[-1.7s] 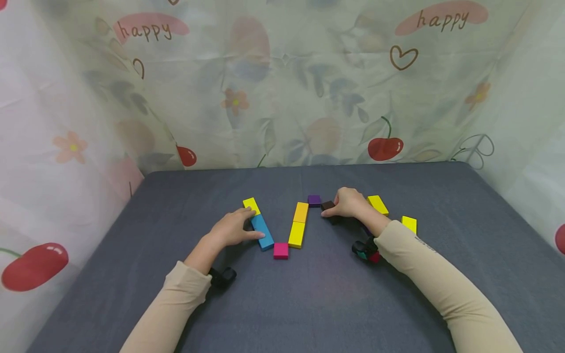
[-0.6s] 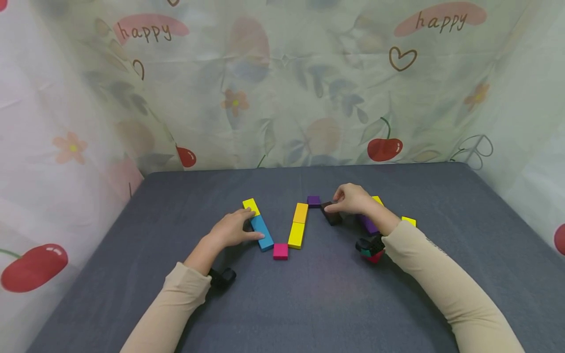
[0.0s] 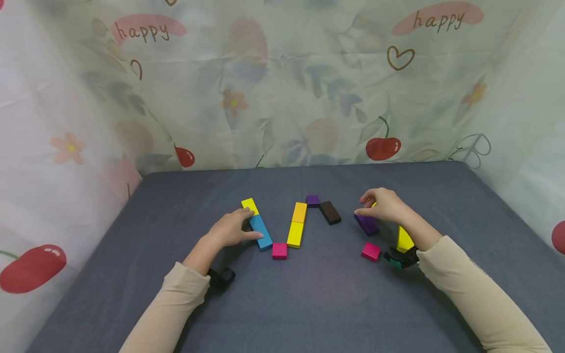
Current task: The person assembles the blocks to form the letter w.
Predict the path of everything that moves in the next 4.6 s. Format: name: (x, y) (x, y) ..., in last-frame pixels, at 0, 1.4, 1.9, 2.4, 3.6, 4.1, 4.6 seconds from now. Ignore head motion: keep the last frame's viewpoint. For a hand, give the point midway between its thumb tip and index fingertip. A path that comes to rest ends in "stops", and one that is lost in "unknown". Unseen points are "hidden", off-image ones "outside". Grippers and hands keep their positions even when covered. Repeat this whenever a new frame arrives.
purple rectangular block: (366, 224) (359, 217) (348, 227) (342, 230) stops
right hand: (355, 208) (355, 217) (344, 226) (339, 229) (344, 225) (361, 242) (366, 251)

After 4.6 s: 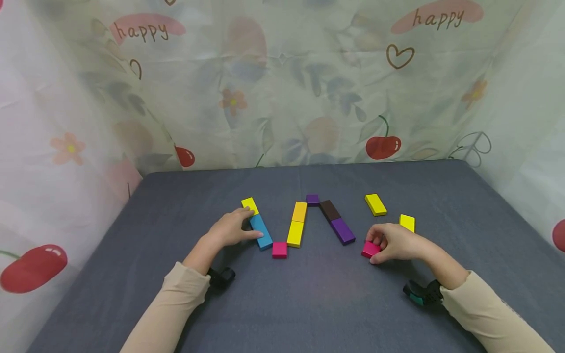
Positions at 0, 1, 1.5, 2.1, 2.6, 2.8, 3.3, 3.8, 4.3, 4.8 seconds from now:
long yellow block: (407, 228) (407, 228) (407, 228) (407, 228) (406, 233) (405, 232) (396, 225) (381, 224) stops
right hand: (366, 250) (359, 245) (359, 244) (383, 225) (393, 229) (393, 229) (384, 222) (372, 222) (369, 221) (367, 222)

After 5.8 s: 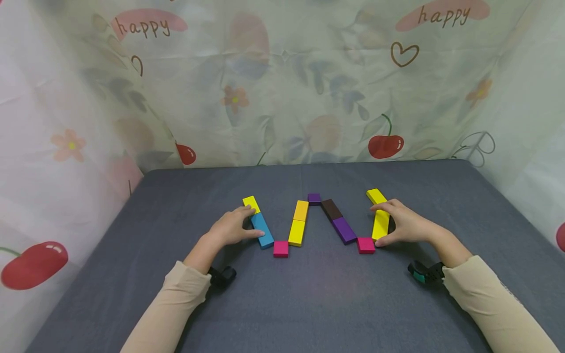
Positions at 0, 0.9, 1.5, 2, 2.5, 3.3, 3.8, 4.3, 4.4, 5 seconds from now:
right hand: (369, 225) (373, 217) (381, 198) (374, 199) (374, 199) (378, 199) (377, 199) (382, 198) (383, 206) (380, 222)

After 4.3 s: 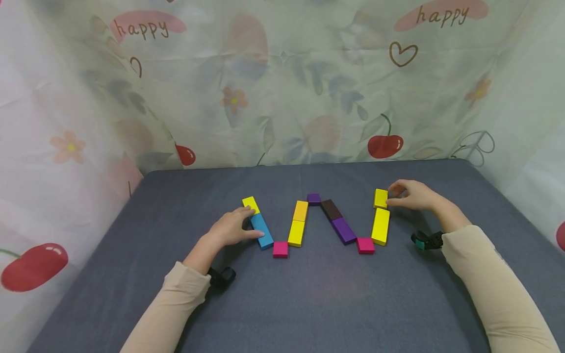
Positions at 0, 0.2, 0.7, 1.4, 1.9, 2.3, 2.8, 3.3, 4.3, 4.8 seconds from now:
right hand: (382, 198) (383, 206) (380, 222) (376, 221) (376, 220) (364, 238) (363, 244) (364, 244) (381, 200) (378, 198)

